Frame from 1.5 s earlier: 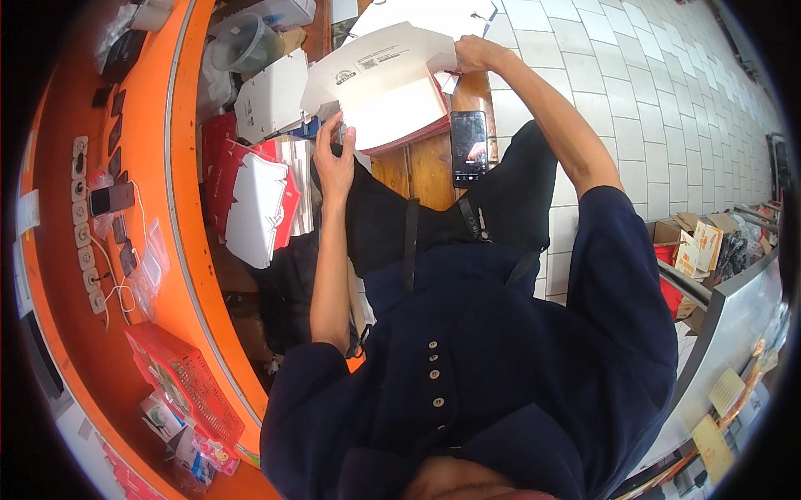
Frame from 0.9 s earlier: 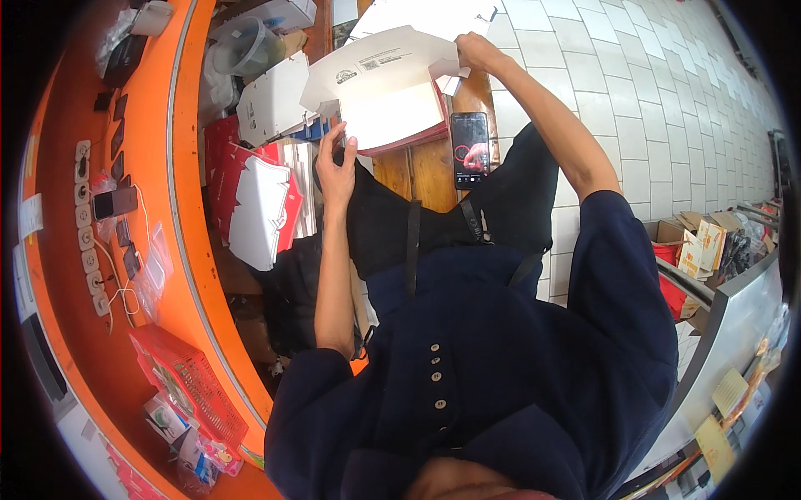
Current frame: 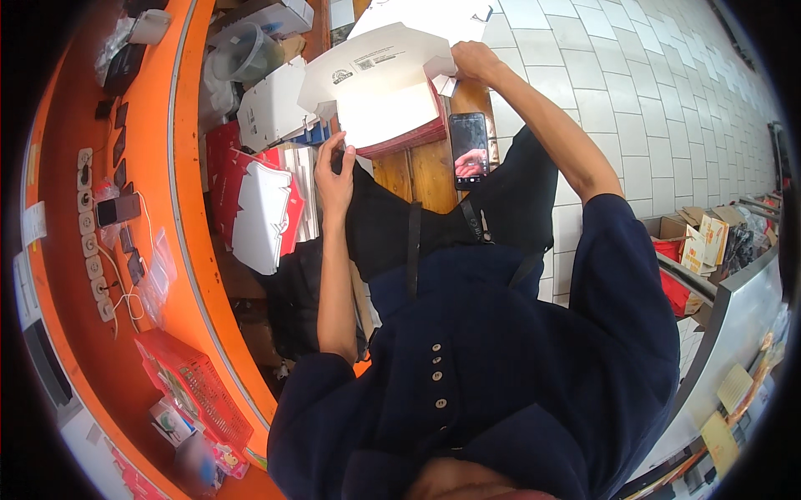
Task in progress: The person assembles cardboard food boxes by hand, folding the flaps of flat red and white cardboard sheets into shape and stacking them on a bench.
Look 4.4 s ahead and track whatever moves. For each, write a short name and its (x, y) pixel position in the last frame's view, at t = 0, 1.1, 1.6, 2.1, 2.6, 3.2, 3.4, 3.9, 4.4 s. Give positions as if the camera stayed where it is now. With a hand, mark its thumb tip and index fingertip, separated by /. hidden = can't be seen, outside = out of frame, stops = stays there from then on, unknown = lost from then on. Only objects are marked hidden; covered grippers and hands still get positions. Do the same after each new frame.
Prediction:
red and white cardboard food box: (432, 18) (429, 19) (434, 20) (420, 16) (479, 47) (587, 134) (588, 159) (600, 176) (613, 182)
stack of nested red food boxes: (388, 110) (389, 113) (387, 113) (386, 112) (375, 78) stops
left hand: (350, 147)/(343, 134) (367, 157)/(359, 145) (365, 156)/(360, 152) (369, 157)/(362, 146) (368, 142)/(354, 133) (556, 135)/(585, 141) (573, 148)/(585, 138) (623, 198)/(624, 142) (601, 209)/(625, 178)
right hand: (458, 74)/(459, 60) (461, 59)/(464, 57) (458, 62)/(454, 61) (447, 34)/(450, 29) outside (546, 211)/(574, 165) (557, 200)/(588, 155) (565, 198)/(588, 171) (637, 189)/(628, 172)

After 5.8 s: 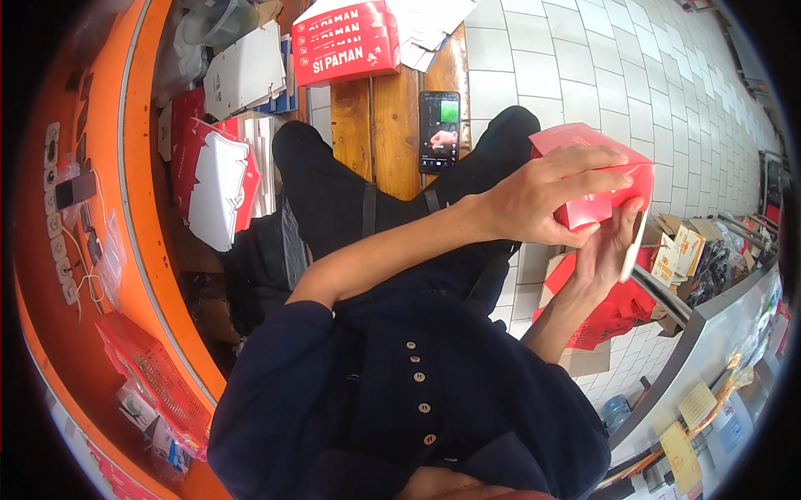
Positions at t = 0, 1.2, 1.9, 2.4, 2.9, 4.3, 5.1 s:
red and white cardboard food box: (595, 177) (600, 169) (548, 115) (569, 131) (594, 141) (586, 136) (585, 179)
left hand: (590, 224)/(619, 195) (561, 136)/(539, 102) (581, 166)/(580, 144) (601, 176)/(599, 152) (565, 232)/(591, 251) (570, 167)/(583, 102) (464, 158)/(458, 101)
right hand: (641, 198)/(627, 174) (612, 190)/(614, 176) (641, 199)/(611, 190) (625, 173)/(611, 151) (653, 162)/(642, 150) (648, 191)/(653, 178) (608, 191)/(613, 170)

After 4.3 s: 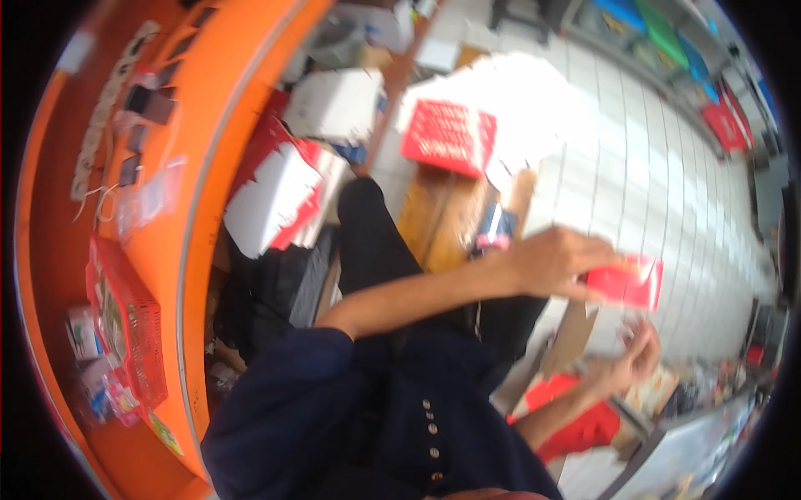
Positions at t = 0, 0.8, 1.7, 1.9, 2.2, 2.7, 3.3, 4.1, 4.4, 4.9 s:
red and white cardboard food box: (613, 285) (591, 314) (468, 73) (461, 85) (449, 97) (444, 155) (434, 154) (436, 164) (437, 166) (446, 170)
stack of nested red food boxes: (447, 137) (447, 137) (447, 137) (447, 137) (447, 137) (439, 198) (429, 200) (432, 203) (433, 207) (446, 215)
left hand: (596, 304)/(619, 262) (506, 272)/(518, 224) (433, 48)/(441, 48) (426, 60)/(433, 66) (411, 85)/(419, 102) (387, 170)/(393, 151) (389, 177)/(384, 155) (393, 189)/(386, 183) (396, 178)/(392, 151) (406, 146)/(402, 136)
right hand: (641, 328)/(646, 320) (607, 325)/(615, 309) (511, 72)/(510, 76) (491, 81)/(495, 93) (484, 90)/(483, 105) (466, 195)/(494, 132) (461, 199)/(480, 154) (476, 204)/(476, 183) (474, 196)/(486, 181) (492, 168)/(495, 156)

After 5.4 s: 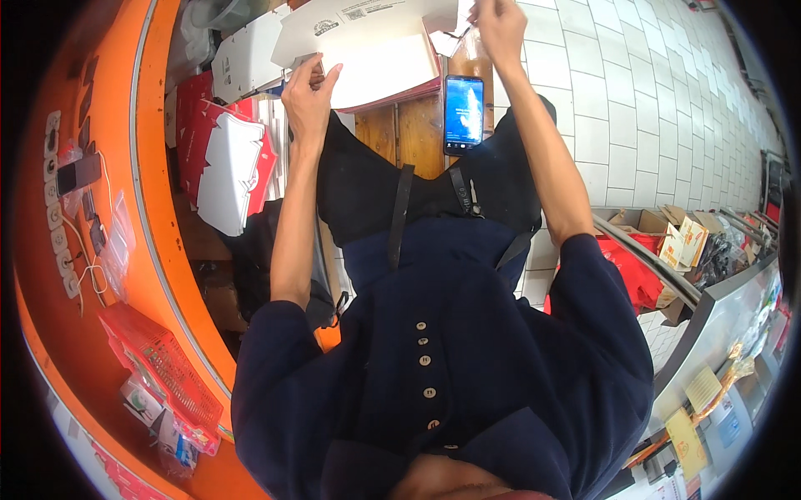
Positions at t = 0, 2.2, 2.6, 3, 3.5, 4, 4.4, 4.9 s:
red and white cardboard food box: (461, 12) (582, 70) (646, 141) (615, 150) (633, 196) (605, 164) (603, 161) (630, 190)
left hand: (340, 65)/(323, 56) (541, 65)/(546, 56) (640, 164)/(625, 104) (621, 215)/(645, 202) (617, 224)/(626, 194) (624, 231)/(644, 207) (618, 220)/(644, 208) (622, 205)/(637, 161)
right hand: outside/(474, 2) (607, 112)/(607, 115) (560, 186)/(591, 159) (668, 221)/(660, 198) (656, 199)/(644, 180) (670, 217)/(652, 191) (669, 210)/(660, 192) (658, 203)/(643, 178)

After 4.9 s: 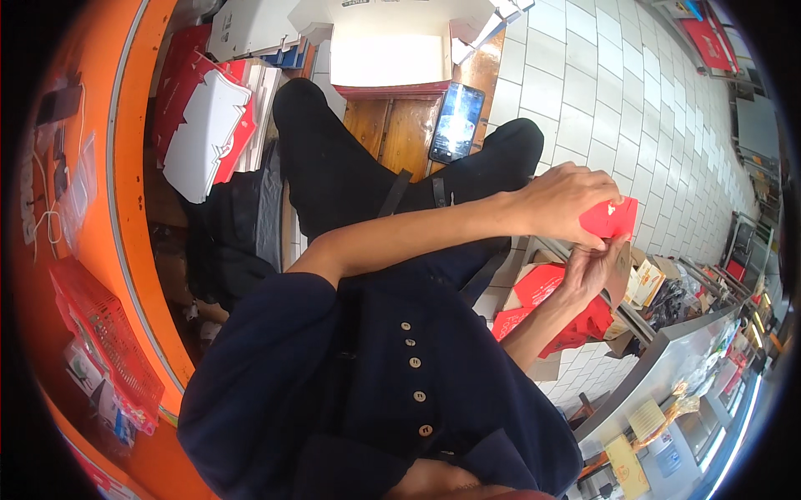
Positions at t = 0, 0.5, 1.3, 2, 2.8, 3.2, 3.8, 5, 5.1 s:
red and white cardboard food box: (389, 47) (389, 47) (389, 47) (389, 47) (389, 47) (389, 47) (389, 47) (407, 32) (403, 30)
red and white cardboard food box: (608, 225) (621, 221) (610, 217) (586, 155) (633, 202) (619, 226) (605, 234) (591, 113) (547, 78)
stack of nested red food boxes: (393, 91) (393, 91) (393, 91) (393, 91) (393, 91) (393, 91) (393, 91) (412, 84) (408, 83)
left hand: (596, 236)/(617, 198) (606, 230)/(630, 170) (600, 197)/(592, 163) (604, 212)/(601, 203) (616, 273)/(629, 260) (611, 258)/(635, 239) (603, 224)/(625, 180) (382, 86)/(379, 77) (382, 86)/(379, 74)
right hand: (628, 239)/(617, 213) (631, 231)/(637, 221) (614, 230)/(621, 232) (631, 226)/(618, 216) (652, 232)/(651, 222) (649, 241)/(643, 218) (636, 257)/(651, 242) (623, 167)/(624, 146) (605, 125)/(601, 99)

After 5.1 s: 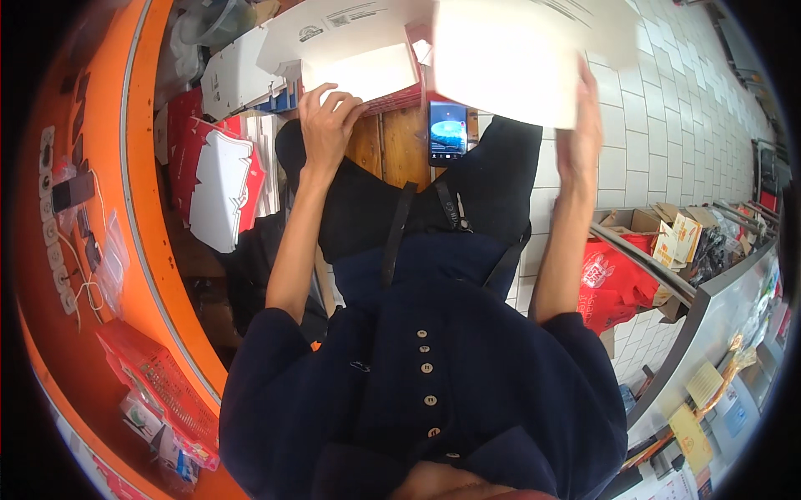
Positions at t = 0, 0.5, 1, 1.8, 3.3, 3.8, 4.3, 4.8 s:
red and white cardboard food box: (513, 56) (364, 61) (361, 63) (354, 61) (349, 60) (349, 49) (342, 66) (354, 72)
stack of nested red food boxes: (386, 101) (374, 110) (374, 110) (374, 110) (374, 110) (374, 110) (369, 110) (363, 126)
left hand: (365, 109)/(357, 99) (347, 123)/(306, 67) (346, 121)/(312, 76) (329, 107)/(306, 85) (304, 73)/(297, 60) (315, 76)/(299, 60) (316, 99)/(298, 79) (300, 96)/(302, 80)
right hand: (583, 85)/(574, 60) (440, 41)/(424, 21) (414, 104)/(421, 21) (398, 97)/(406, 25) (407, 50)/(400, 22) (422, 43)/(429, 15) (414, 41)/(420, 27) (441, 23)/(445, 24)

